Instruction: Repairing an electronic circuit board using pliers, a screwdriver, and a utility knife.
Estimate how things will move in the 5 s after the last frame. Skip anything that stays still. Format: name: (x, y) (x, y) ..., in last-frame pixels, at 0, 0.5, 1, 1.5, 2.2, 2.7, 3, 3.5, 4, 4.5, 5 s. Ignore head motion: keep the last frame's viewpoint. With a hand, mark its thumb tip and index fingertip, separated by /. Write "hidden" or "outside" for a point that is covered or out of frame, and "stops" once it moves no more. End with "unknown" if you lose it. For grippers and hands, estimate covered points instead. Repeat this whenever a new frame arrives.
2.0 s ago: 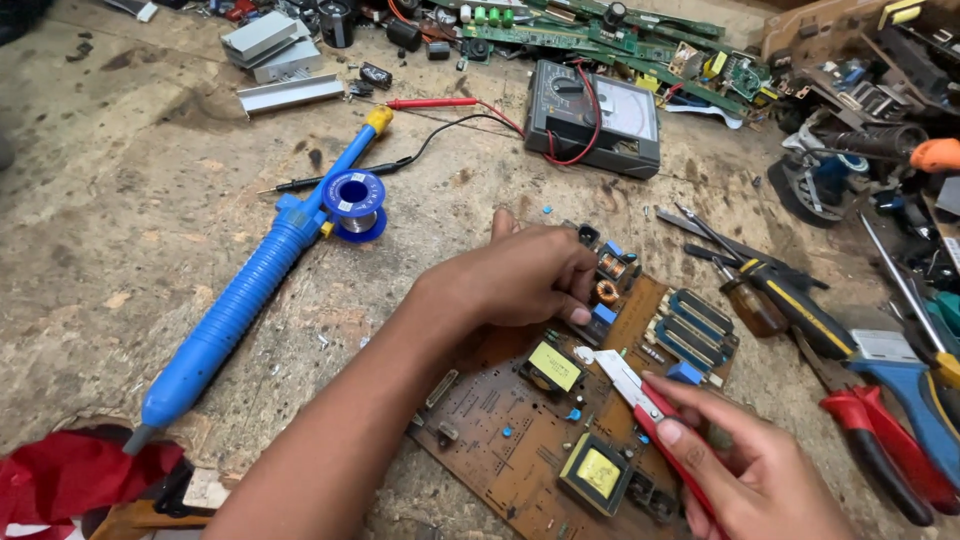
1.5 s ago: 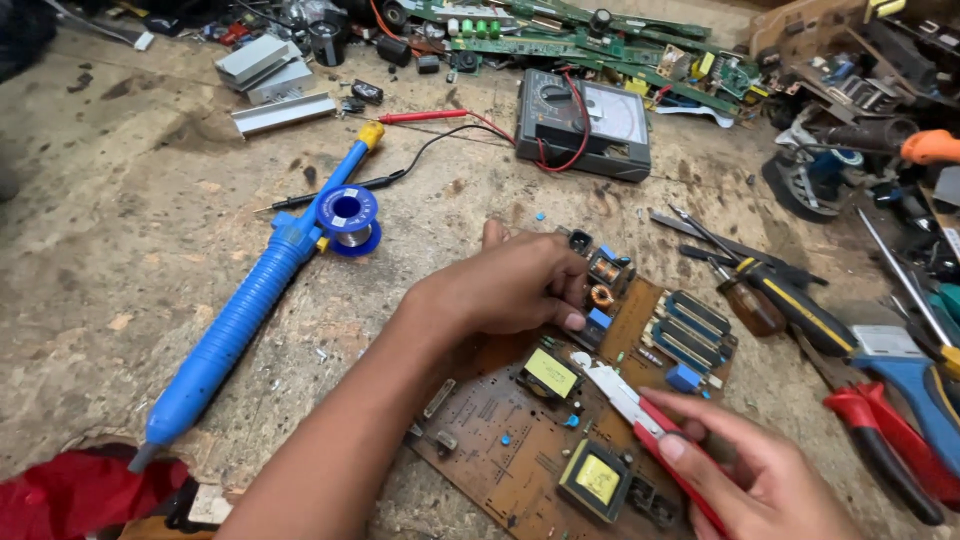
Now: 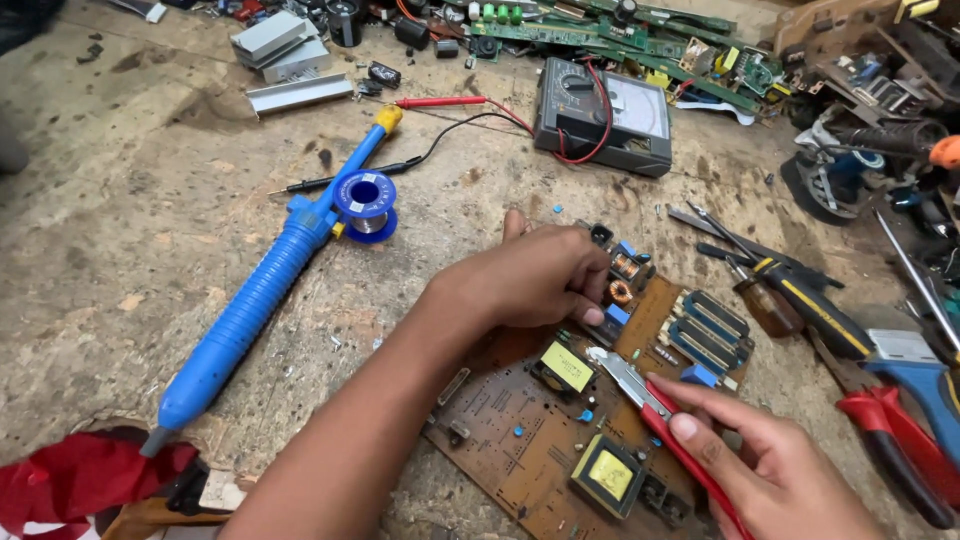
red utility knife: (663, 418) (652, 420) (653, 423) (652, 420) (665, 430) (679, 433) (666, 423) (660, 405) (658, 401) (658, 396) (669, 398)
right hand: (632, 416)/(603, 352) (637, 424)/(610, 361) (609, 426)/(585, 354) (622, 419)/(594, 349) (647, 446)/(619, 377) (675, 469)/(648, 404) (671, 460)/(636, 400) (674, 454)/(640, 398) (671, 450)/(635, 392) (658, 444)/(636, 388) (680, 447)/(641, 387)

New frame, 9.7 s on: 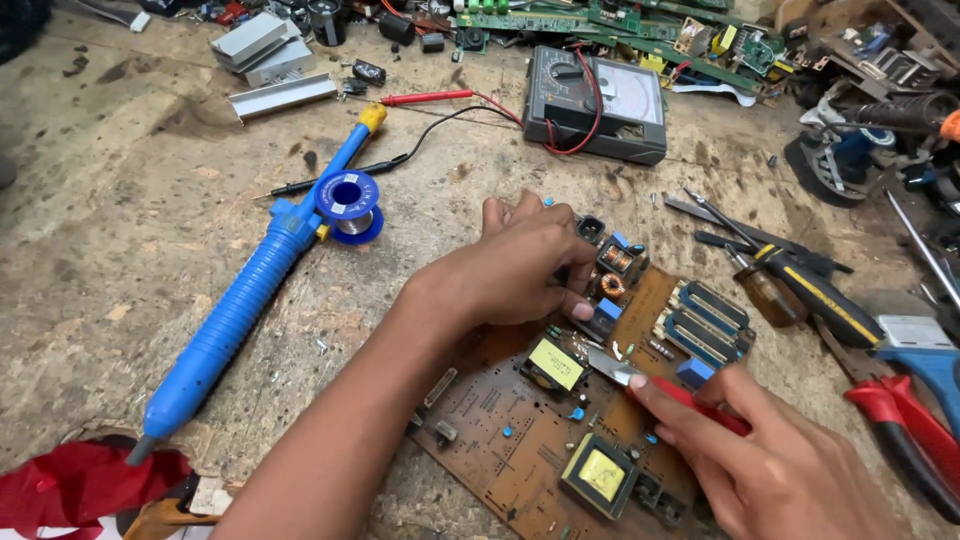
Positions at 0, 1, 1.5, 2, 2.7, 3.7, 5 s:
red utility knife: (666, 391) (664, 396) (665, 405) (670, 393) (710, 397) (679, 413) (666, 427)
left hand: (585, 318)/(562, 303) (583, 318)/(566, 301) (586, 319)/(564, 303) (584, 319)/(564, 302) (613, 297)/(578, 287) (601, 330)/(579, 308) (599, 331)/(580, 309)
right hand: (681, 437)/(637, 383) (679, 441)/(639, 379) (681, 458)/(632, 397) (682, 441)/(640, 385) (738, 423)/(705, 357) (684, 431)/(661, 380) (664, 442)/(658, 401)

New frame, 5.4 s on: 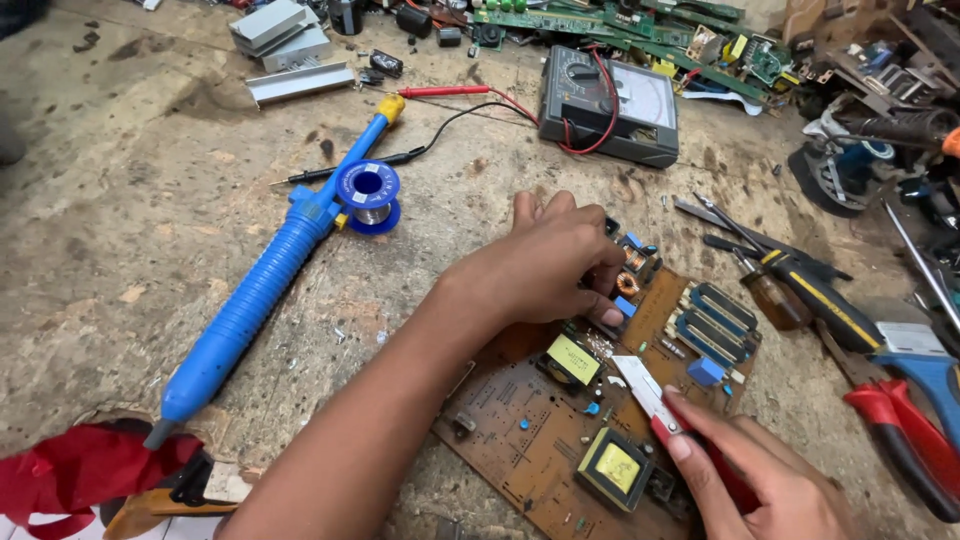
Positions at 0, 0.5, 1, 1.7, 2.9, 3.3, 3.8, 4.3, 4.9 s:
right hand: (641, 435)/(633, 393) (647, 435)/(639, 394) (651, 427)/(641, 382) (659, 434)/(649, 390) (658, 419)/(647, 371) (661, 426)/(653, 382) (648, 421)/(640, 372) (652, 420)/(644, 372) (664, 424)/(651, 376)

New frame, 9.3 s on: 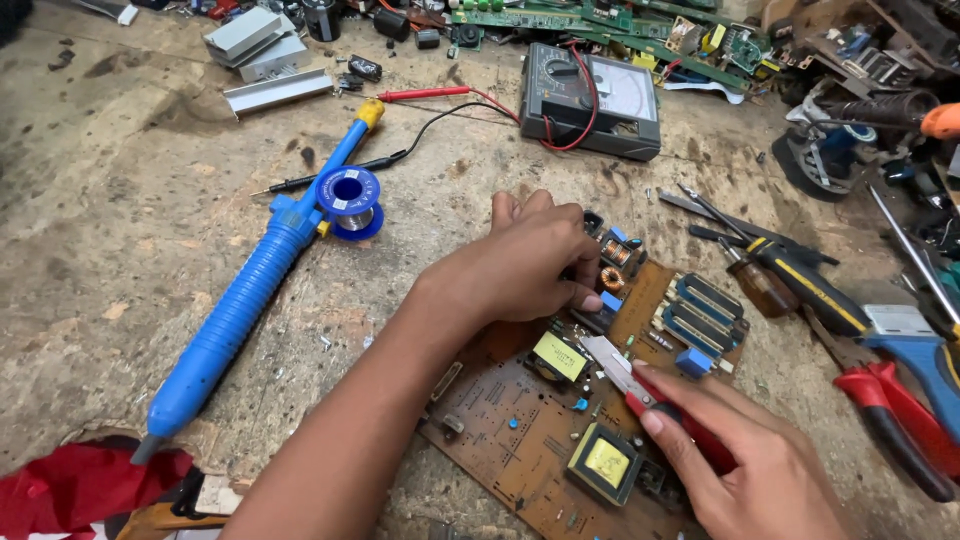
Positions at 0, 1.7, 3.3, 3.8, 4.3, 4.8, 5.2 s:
red utility knife: hidden (664, 407) (659, 395) (665, 404) (692, 404) (668, 411) (661, 402)

